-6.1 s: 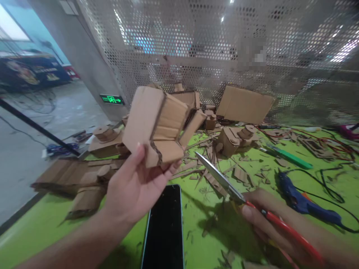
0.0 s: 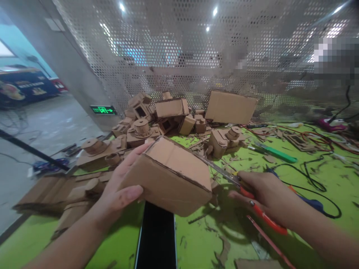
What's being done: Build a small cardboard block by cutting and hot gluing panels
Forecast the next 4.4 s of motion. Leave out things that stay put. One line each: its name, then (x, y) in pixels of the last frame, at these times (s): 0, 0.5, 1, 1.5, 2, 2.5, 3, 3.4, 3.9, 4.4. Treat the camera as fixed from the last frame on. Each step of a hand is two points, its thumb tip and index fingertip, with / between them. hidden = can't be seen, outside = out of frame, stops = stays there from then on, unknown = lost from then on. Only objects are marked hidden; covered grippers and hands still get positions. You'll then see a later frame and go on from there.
cardboard block: (168, 176) (175, 180) (174, 186) (185, 201) (179, 190) (182, 198) (183, 203) (183, 206) (183, 206) (186, 215)
red and yellow scissors: (238, 185) (238, 179) (237, 185) (231, 190) (234, 191) (231, 195) (232, 199) (232, 201) (234, 202) (234, 199)
left hand: (144, 186)/(153, 145) (153, 203)/(157, 148) (146, 203)/(156, 151) (167, 230)/(172, 161) (162, 208)/(167, 157) (160, 217)/(169, 162) (159, 224)/(169, 162) (158, 224)/(170, 162) (151, 212)/(168, 161) (159, 230)/(173, 170)
right hand: (226, 194)/(247, 195) (229, 191)/(241, 187) (231, 192)/(248, 195) (227, 195)/(244, 202) (224, 197)/(235, 196) (227, 199)/(236, 201) (231, 206)/(229, 204) (234, 210)/(230, 206) (238, 210)/(242, 215) (237, 209)/(243, 211)

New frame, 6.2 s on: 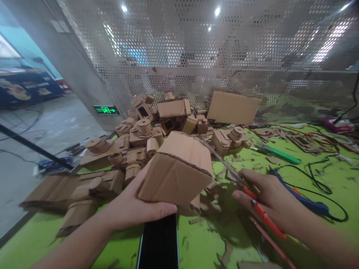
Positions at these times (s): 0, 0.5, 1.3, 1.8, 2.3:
cardboard block: hidden (179, 176) (180, 178) (182, 184) (185, 190)
right hand: (229, 194)/(248, 197) (234, 192)/(256, 194) (231, 190)/(250, 198) (230, 192)/(252, 199) (228, 197)/(246, 199)

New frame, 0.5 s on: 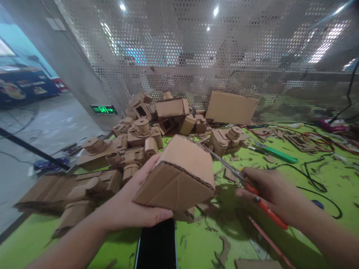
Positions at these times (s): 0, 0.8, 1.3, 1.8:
cardboard block: (177, 176) (178, 177) (180, 183) (183, 190)
red and yellow scissors: (243, 182) (240, 185) (239, 185) (239, 189)
right hand: (232, 191)/(254, 193) (229, 189)/(248, 197) (228, 190)/(250, 197) (226, 196)/(244, 197)

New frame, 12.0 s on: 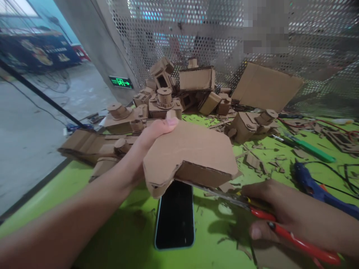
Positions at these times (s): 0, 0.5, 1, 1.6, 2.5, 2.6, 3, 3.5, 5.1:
cardboard block: (190, 155) (191, 159) (192, 159) (192, 159) (190, 152) (190, 149) (186, 137) (189, 121) (199, 140)
red and yellow scissors: hidden (249, 210) (248, 211) (249, 210) (244, 200) (245, 195) (245, 187) (271, 164) (266, 153)

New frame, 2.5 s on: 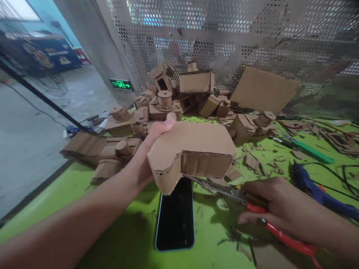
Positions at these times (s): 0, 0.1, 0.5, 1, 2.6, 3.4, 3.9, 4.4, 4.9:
cardboard block: (191, 153) (190, 150) (186, 139) (190, 123) (199, 142) (181, 123) (213, 153) (210, 151) (223, 161)
red and yellow scissors: (244, 200) (244, 196) (245, 188) (269, 165) (265, 154) (249, 158) (253, 154) stops
left hand: (177, 121)/(184, 131) (177, 120)/(186, 129) (168, 115)/(175, 120) (170, 122)/(179, 121) (205, 168)/(197, 146) (187, 126)/(178, 119) (214, 159)/(193, 129) (211, 153)/(192, 134) (218, 170)/(200, 149)
right hand: (235, 217)/(258, 211) (236, 211)/(255, 207) (237, 203)/(257, 200) (254, 168)/(254, 182) (258, 161)/(265, 164) (253, 163)/(248, 161) (237, 183)/(227, 181) (260, 168)/(247, 157) (242, 180)/(253, 142)

